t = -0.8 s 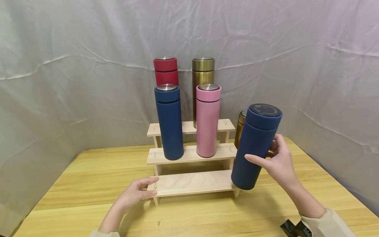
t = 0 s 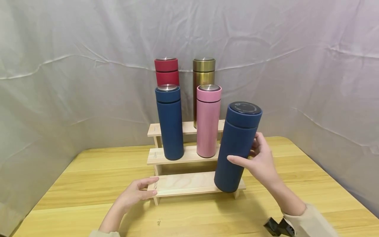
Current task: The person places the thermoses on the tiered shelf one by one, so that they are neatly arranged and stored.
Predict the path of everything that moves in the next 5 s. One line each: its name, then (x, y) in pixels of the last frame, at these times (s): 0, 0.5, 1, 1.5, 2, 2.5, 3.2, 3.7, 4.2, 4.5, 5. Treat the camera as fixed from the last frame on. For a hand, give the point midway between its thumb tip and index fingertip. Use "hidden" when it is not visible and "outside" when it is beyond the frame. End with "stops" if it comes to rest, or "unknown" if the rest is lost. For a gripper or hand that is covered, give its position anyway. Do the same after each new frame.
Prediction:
navy thermos with black-topped lid: (237, 147) (223, 151) (212, 153) (203, 154) (192, 155) (187, 155) (182, 155) (178, 156) (172, 155) stops
right hand: (237, 145) (224, 150) (213, 152) (203, 152) (192, 154) (187, 153) (182, 154) (179, 154) (173, 153) (173, 153) (177, 152)

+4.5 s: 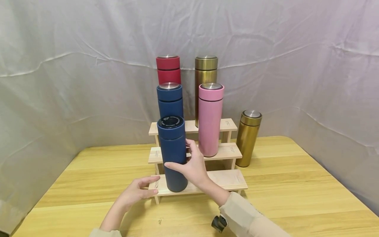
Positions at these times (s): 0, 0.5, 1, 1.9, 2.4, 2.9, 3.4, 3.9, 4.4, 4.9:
right hand: (174, 152) (178, 151) (187, 152) (210, 155) (231, 151) (242, 151) (248, 149) (257, 143) (260, 139) (254, 133)

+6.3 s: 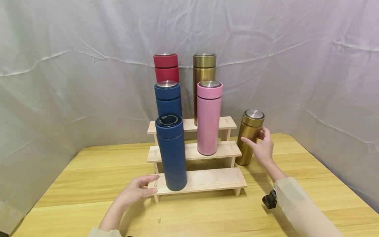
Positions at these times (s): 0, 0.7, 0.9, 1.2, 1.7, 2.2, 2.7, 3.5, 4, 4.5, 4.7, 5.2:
gold thermos with silver-topped lid: (249, 138) (253, 141) (254, 143) (256, 143) (259, 142) (261, 141) (259, 142) (243, 147) (233, 147) (222, 148) (218, 150) (214, 151)
right hand: (252, 132) (257, 136) (258, 138) (261, 138) (266, 137) (265, 134) (262, 134) (247, 138) (238, 139) (225, 141) (221, 142) (217, 144)

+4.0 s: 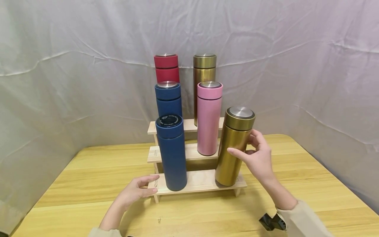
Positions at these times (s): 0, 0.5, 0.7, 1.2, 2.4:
gold thermos with silver-topped lid: (233, 147) (222, 148) (218, 150) (215, 151) (215, 150)
right hand: (238, 139) (225, 141) (221, 142) (217, 145) (220, 144)

